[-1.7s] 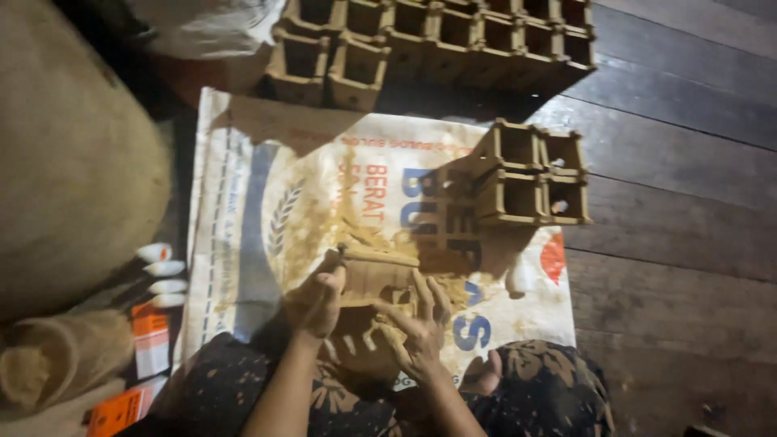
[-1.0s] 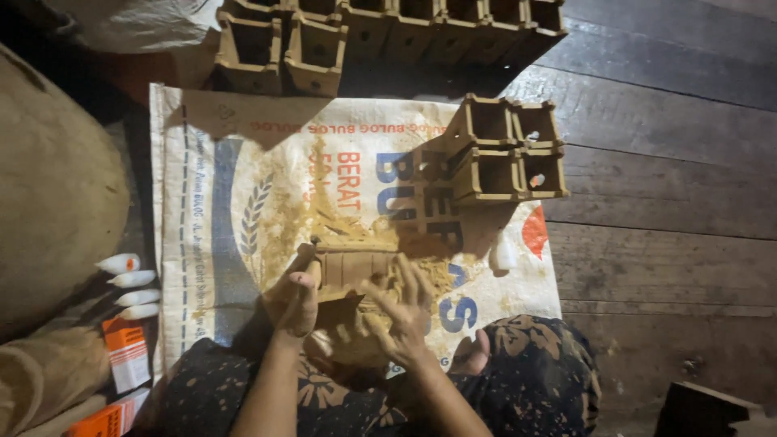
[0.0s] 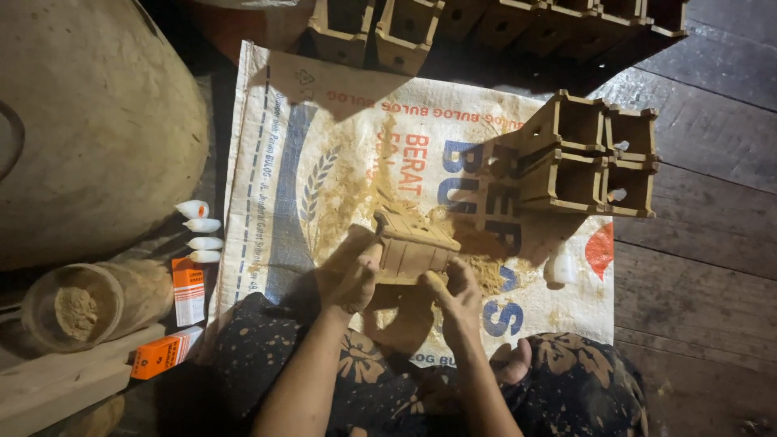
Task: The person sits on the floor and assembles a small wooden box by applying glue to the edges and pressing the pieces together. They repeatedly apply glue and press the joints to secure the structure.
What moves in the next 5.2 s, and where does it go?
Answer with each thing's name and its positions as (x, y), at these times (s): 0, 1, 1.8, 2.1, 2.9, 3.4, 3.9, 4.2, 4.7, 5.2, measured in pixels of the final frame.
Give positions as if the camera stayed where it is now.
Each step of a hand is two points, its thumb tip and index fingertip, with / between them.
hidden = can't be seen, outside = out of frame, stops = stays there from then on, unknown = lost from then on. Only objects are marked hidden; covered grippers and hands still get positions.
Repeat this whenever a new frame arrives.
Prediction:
small wooden box: (415, 250) (399, 246) stops
left hand: (353, 252)/(360, 234) (345, 236)/(349, 233) (344, 240)/(331, 236) (338, 245)/(345, 221) (356, 240)/(367, 219) (351, 243)/(361, 220) (361, 241)/(362, 216) (371, 243)/(363, 222) (369, 244)/(368, 224) (365, 242)/(360, 218)
right hand: (430, 279)/(450, 257) (394, 292)/(404, 268) (369, 298)/(373, 276) (391, 295)/(392, 284) (431, 281)/(436, 276) (431, 277)/(441, 262) (448, 273)/(449, 267) (448, 281)/(453, 281) (432, 284)/(444, 271) (435, 283)/(439, 282)

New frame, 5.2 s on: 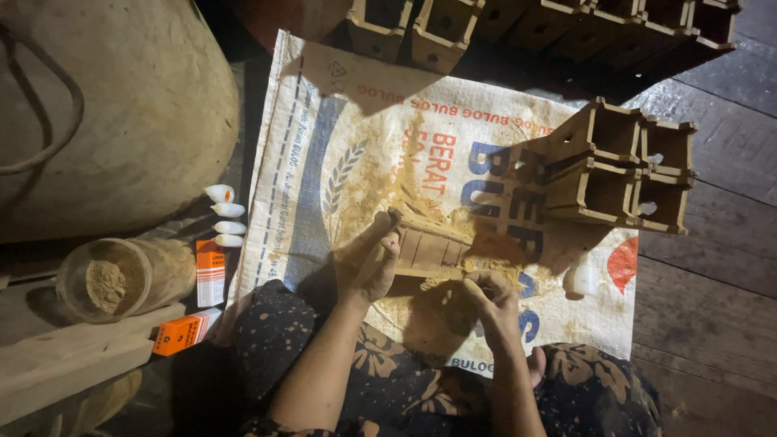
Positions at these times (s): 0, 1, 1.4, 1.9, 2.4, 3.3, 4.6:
left hand: (394, 237)/(388, 213) (367, 231)/(385, 211) (407, 234)/(414, 226) (394, 230)/(398, 228) (388, 230)/(401, 238) (390, 230)/(405, 226) (389, 236)/(401, 217)
right hand: (458, 284)/(462, 283) (449, 283)/(466, 264) (447, 283)/(464, 262) (467, 271)/(477, 253) (478, 284)/(481, 288) (396, 292)/(397, 274) (565, 277)/(584, 276)

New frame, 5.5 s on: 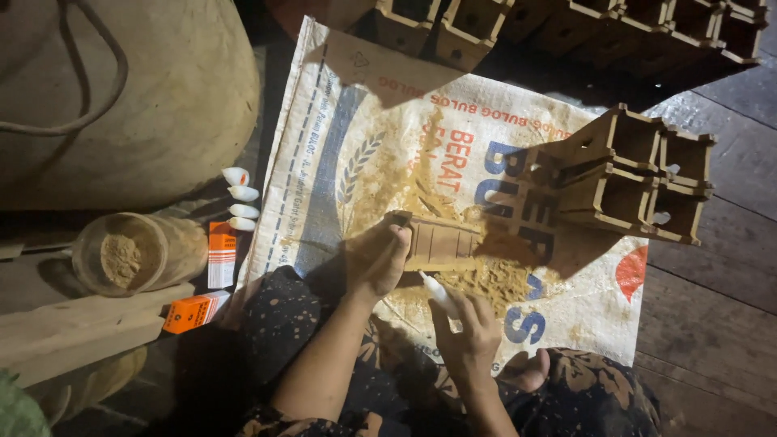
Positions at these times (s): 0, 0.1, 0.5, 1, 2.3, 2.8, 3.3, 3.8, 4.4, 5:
white glue bottle: (442, 297) (438, 296) (457, 297) (449, 291) (440, 297) (437, 297) (434, 298) (440, 298) (425, 298) (444, 300)
left hand: (412, 228)/(416, 233) (409, 229)/(413, 238) (404, 230)/(415, 236) (396, 229)/(409, 226) (409, 236)/(422, 249) (405, 238)/(415, 252) (403, 239)/(417, 252) (404, 241)/(417, 252) (404, 231)/(403, 260) (403, 230)/(407, 252)
right hand: (437, 303)/(451, 287) (436, 302)/(447, 288) (450, 303)/(460, 293) (442, 304)/(453, 287) (437, 305)/(446, 286) (437, 305)/(450, 291) (437, 304)/(443, 290) (437, 302)/(451, 294) (422, 299)/(437, 287) (444, 311)/(458, 297)

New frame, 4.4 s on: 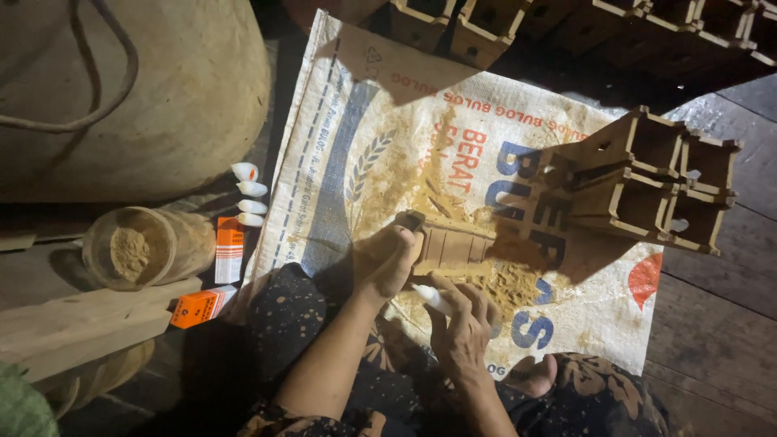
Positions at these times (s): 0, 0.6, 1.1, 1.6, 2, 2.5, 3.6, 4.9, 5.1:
white glue bottle: (433, 299) (453, 301) (447, 300) (436, 300) (434, 300) (442, 299) (457, 299) (474, 300) (475, 300)
left hand: (414, 230)/(411, 258) (412, 228)/(415, 251) (415, 231)/(414, 256) (416, 230)/(420, 248) (417, 229)/(424, 238) (416, 231)/(420, 247) stops
right hand: (429, 298)/(445, 287) (451, 311)/(466, 298) (445, 309)/(458, 295) (435, 306)/(444, 291) (435, 305)/(441, 292) (441, 305)/(449, 290) (455, 303)/(466, 291) (471, 301)/(482, 290) (473, 300)/(484, 291)

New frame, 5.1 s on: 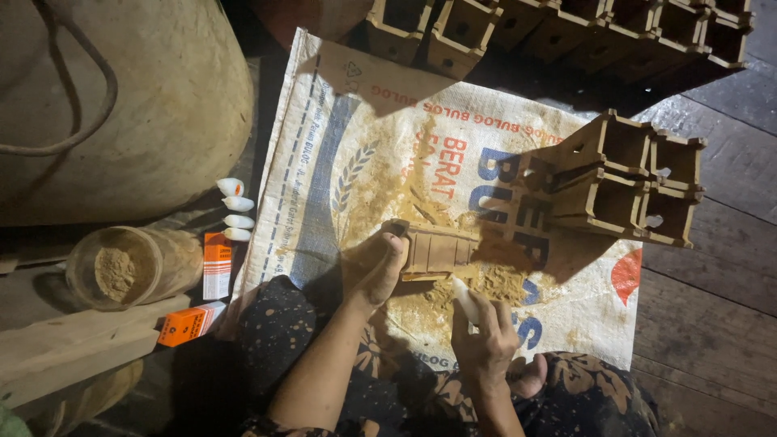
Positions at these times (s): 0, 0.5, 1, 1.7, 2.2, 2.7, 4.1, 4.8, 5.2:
small wooden box: (436, 250) (435, 251) (437, 252) (440, 251) (428, 255) (411, 276) (453, 277) (437, 271) (448, 283)
white glue bottle: (465, 301) (471, 300) (482, 300) (504, 293) (541, 279) (616, 309) stops
left hand: (399, 238)/(408, 255) (399, 240)/(405, 258) (400, 239)/(406, 256) (408, 236)/(417, 231) (366, 246)/(354, 240) (385, 275)/(394, 267) (422, 292)/(420, 278) (432, 275)/(405, 235) (460, 316)/(425, 281)
right hand: (463, 302)/(473, 291) (468, 300)/(481, 290) (476, 298)/(488, 291) (497, 294)/(509, 290) (520, 279)/(536, 272) (545, 278)/(581, 264) (474, 319)/(475, 300) (480, 297)/(501, 273) (473, 278)/(478, 276)

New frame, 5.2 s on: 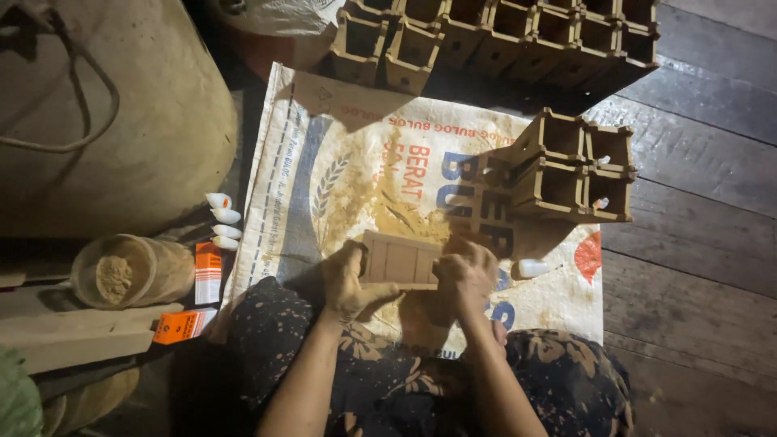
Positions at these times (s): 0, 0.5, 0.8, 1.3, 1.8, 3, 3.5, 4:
small wooden box: (401, 261) (414, 267) (413, 271) stops
left hand: (413, 289)/(380, 262) (406, 298)/(392, 264) (398, 298)/(391, 260) (392, 306)/(387, 268) (392, 307)/(388, 268) (397, 306)/(392, 269) (402, 309)/(398, 265) (402, 310)/(398, 268)
right hand: (437, 266)/(441, 263) (454, 270)/(458, 263) (447, 270)/(460, 253) (440, 276)/(451, 258) (445, 277)/(452, 258) (441, 274)/(447, 272) (439, 273)/(446, 265) (446, 265)/(453, 255)

